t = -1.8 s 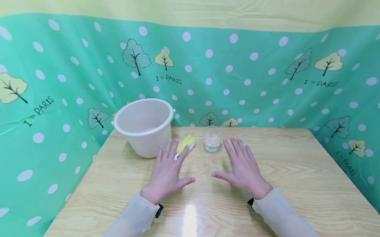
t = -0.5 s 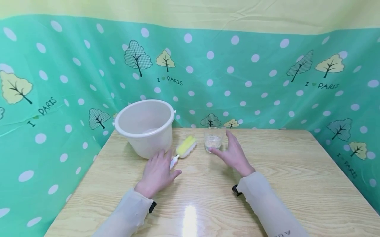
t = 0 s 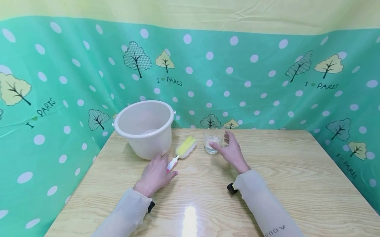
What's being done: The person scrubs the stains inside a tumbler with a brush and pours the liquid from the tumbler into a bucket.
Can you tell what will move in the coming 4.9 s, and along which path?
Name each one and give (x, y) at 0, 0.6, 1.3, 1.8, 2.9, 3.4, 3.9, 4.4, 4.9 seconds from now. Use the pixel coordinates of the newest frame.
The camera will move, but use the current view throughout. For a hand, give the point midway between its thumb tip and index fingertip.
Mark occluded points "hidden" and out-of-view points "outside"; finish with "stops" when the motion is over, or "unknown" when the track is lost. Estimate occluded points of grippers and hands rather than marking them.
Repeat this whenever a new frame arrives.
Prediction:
yellow sponge brush with pink and white handle: (173, 163) (173, 163) (172, 164) (172, 164) (171, 162) (169, 160) (169, 159) (168, 158) (166, 157)
left hand: (170, 166) (165, 173) (165, 174) (166, 174) (163, 168) (163, 167) (162, 165) stops

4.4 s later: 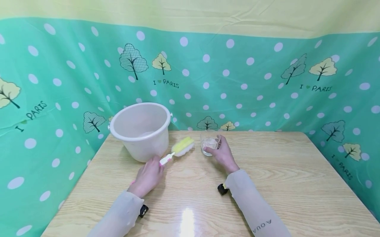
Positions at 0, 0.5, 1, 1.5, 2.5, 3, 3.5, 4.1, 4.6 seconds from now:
yellow sponge brush with pink and white handle: (164, 161) (163, 160) (162, 158) (164, 155) (172, 147) (176, 145) (178, 142) (181, 138) (183, 134)
left hand: (158, 167) (157, 166) (155, 165) (157, 163) (165, 153) (171, 149) (172, 147) (173, 142) (176, 137)

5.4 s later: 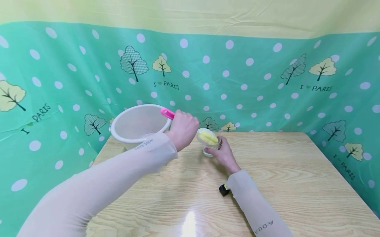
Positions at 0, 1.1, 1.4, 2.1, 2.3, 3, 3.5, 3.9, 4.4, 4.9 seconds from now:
yellow sponge brush with pink and white handle: (190, 126) (203, 122) (205, 121) (208, 120) (208, 120) (214, 119) (212, 118) (211, 117) (206, 116) (205, 117)
left hand: (187, 127) (200, 122) (201, 122) (203, 123) (204, 122) (211, 122) (209, 119) (207, 118) (202, 117) (201, 118)

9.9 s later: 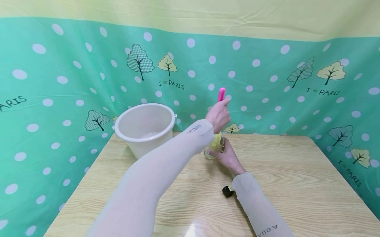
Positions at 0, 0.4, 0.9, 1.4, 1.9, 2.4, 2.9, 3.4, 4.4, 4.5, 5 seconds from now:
left hand: (215, 117) (213, 118) (214, 120) (215, 119) (214, 120) (211, 122) (215, 124) (215, 123) (210, 122) (211, 123) (214, 126)

